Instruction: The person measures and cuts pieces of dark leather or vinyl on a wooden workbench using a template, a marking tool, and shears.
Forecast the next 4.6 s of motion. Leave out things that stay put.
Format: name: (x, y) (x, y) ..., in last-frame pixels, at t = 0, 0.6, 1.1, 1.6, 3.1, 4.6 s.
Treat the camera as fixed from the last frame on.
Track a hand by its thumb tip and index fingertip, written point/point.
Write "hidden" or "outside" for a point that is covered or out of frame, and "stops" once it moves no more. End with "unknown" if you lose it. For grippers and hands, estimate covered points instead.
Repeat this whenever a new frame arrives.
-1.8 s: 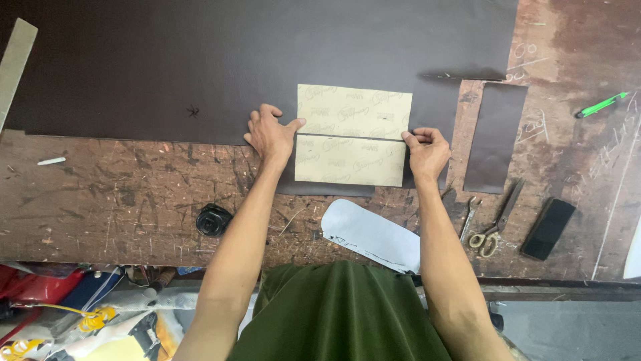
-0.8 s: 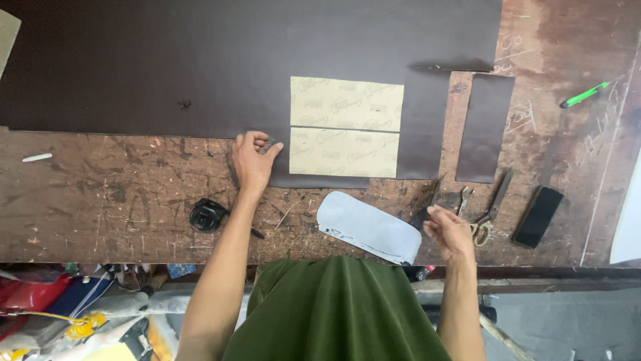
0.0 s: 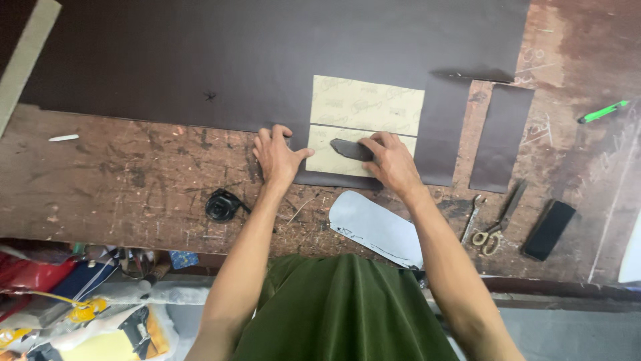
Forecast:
dark grey pointed flat weight: (352, 149) (338, 122) stops
white chalk stick: (64, 138) (64, 138) (64, 138) (64, 138) (64, 138) (429, 125)
dark leather strip with beige backing: (442, 130) (442, 130) (442, 130) (470, 113) (429, 119) (429, 119)
left hand: (313, 153)/(288, 134) (327, 162)/(313, 147) (436, 185)/(443, 172) (455, 172)/(449, 171) (191, 152)/(177, 142) (411, 141)/(420, 106)
right hand: (365, 167)/(364, 141) (464, 246)/(475, 241) (510, 206)/(517, 198) (518, 198)/(519, 196) (473, 197)/(476, 194) (429, 125)/(430, 119)

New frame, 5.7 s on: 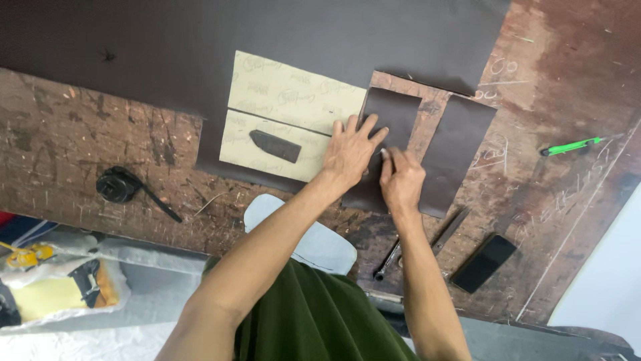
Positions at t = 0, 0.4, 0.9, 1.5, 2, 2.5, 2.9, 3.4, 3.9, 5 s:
white chalk stick: (385, 152) (388, 149) (392, 152) (398, 164) (381, 157) (438, 160) (442, 150) (440, 143) (440, 145) (449, 147)
left hand: (361, 164)/(384, 125) (358, 164)/(384, 124) (355, 163)/(382, 124) (358, 164)/(379, 125) (359, 175)/(380, 124) (363, 176)/(379, 126) (422, 170)/(444, 128) (415, 169)/(443, 130) stops
right hand: (385, 148)/(385, 143) (387, 151)/(387, 147) (392, 150)/(393, 147) (395, 164)/(397, 156) (382, 161)/(383, 156) (436, 157)/(440, 152) (447, 152)/(449, 145) (439, 153)/(442, 149) (443, 147)/(446, 143) (451, 153)/(453, 148)

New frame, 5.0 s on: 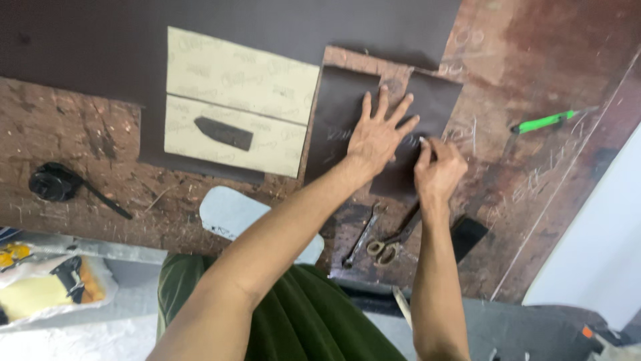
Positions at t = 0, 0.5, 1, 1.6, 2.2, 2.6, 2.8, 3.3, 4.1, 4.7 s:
white chalk stick: (424, 141) (425, 148) (445, 156) (423, 167) (443, 180) (420, 217) (379, 243) (352, 222) outside (219, 306)
dark leather strip with beige backing: (424, 122) (424, 122) (424, 122) (424, 122) (413, 141) (364, 219) (220, 254) (112, 275) (83, 287) outside
dark leather strip with beige backing: (338, 128) (338, 128) (338, 128) (338, 128) (338, 128) (338, 128) (338, 128) (315, 187) (68, 317) outside
left hand: (389, 161)/(416, 118) (390, 158)/(418, 114) (391, 159)/(418, 115) (389, 171)/(417, 117) (400, 150)/(407, 119) (363, 189)/(371, 177) (240, 215)/(235, 189) (123, 237)/(129, 217) (129, 238)/(160, 226) (45, 265)/(41, 237)
right hand: (425, 147)/(427, 142) (431, 148)/(433, 141) (442, 155)/(445, 148) (420, 161)/(421, 156) (443, 179)/(449, 175) (425, 202)/(429, 200) (389, 222)/(394, 216) (338, 196)/(370, 195) (149, 308)/(131, 297) (251, 270)/(263, 253)

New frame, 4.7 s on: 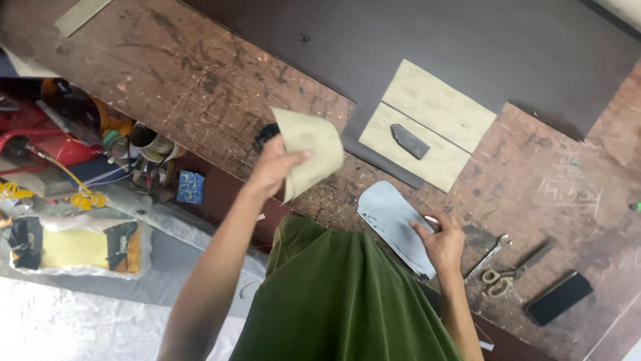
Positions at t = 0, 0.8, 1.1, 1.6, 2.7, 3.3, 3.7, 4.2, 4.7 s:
white chalk stick: (432, 220) (421, 217) (430, 202) (394, 163) (267, 93) (303, 99) stops
dark leather strip with beige backing: (309, 150) (296, 149) (283, 151) (210, 92) hidden hidden hidden hidden hidden
dark leather strip with beige backing: (311, 151) (299, 148) (287, 150) (218, 93) hidden hidden hidden hidden hidden
left hand: (309, 153)/(310, 135) (296, 150)/(293, 136) (282, 149)/(276, 135) (185, 79)/(183, 69) (275, 115)/(278, 116) (286, 136)/(276, 120) (354, 194)/(352, 184) (329, 175)/(323, 171) (394, 199)/(392, 194)
right hand: (413, 222)/(427, 212) (404, 224)/(419, 214) (411, 205)/(423, 194) (385, 168)/(395, 159) (295, 147)/(309, 131) (422, 274)/(425, 269) (484, 285)/(488, 281) (500, 277)/(507, 275) (476, 260)/(486, 259)

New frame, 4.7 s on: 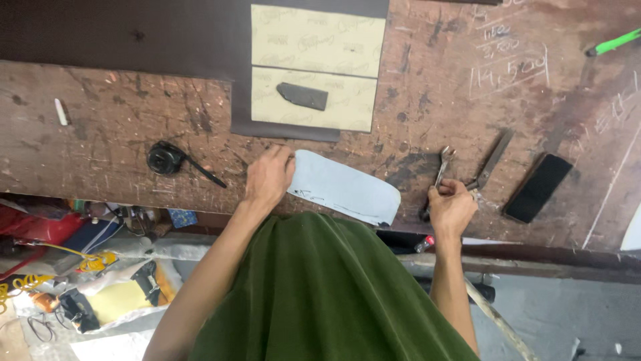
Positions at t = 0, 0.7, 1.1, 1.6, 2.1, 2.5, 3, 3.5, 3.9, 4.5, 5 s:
steel combination wrench: (439, 178) (328, 48) (332, 40) stops
brass-handled shears: (484, 174) (484, 174) (484, 174) (491, 185) (491, 192) (484, 199) (438, 177) (424, 136) (468, 123) (475, 114) (475, 114)
beige rectangular template: (314, 99) (314, 99) (314, 99) (314, 99) (314, 99) (314, 99) (314, 99) (314, 99) (314, 99) (325, 83) (327, 83)
thin beige offcut sliver: hidden hidden hidden hidden hidden (248, 204) (220, 199) (220, 199) hidden hidden hidden
left hand: (292, 160)/(290, 156) (279, 167)/(275, 155) (280, 170)/(275, 156) (271, 176)/(271, 166) (268, 179)/(265, 176) (244, 219)/(242, 220) (308, 165)/(313, 151) (313, 126)/(318, 110) (276, 112)/(252, 96) (275, 109)/(261, 103) (276, 108)/(264, 104)
right hand: (433, 189)/(444, 183) (339, 61)/(337, 46) (368, 91)/(377, 67) (456, 215)/(468, 209) (465, 211)/(478, 211) (470, 215)/(479, 214) (433, 205)/(430, 202) (437, 168)/(438, 158) (464, 158)/(480, 149) (371, 128)/(380, 128) (371, 126)/(380, 127)

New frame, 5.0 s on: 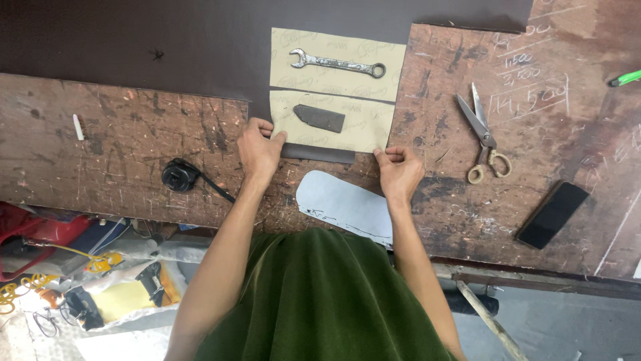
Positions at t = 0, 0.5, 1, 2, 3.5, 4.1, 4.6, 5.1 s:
right hand: (379, 150)/(388, 150) (387, 148)/(392, 152) (388, 149)/(393, 152) (389, 149)/(392, 152) (381, 129)/(398, 133) stops

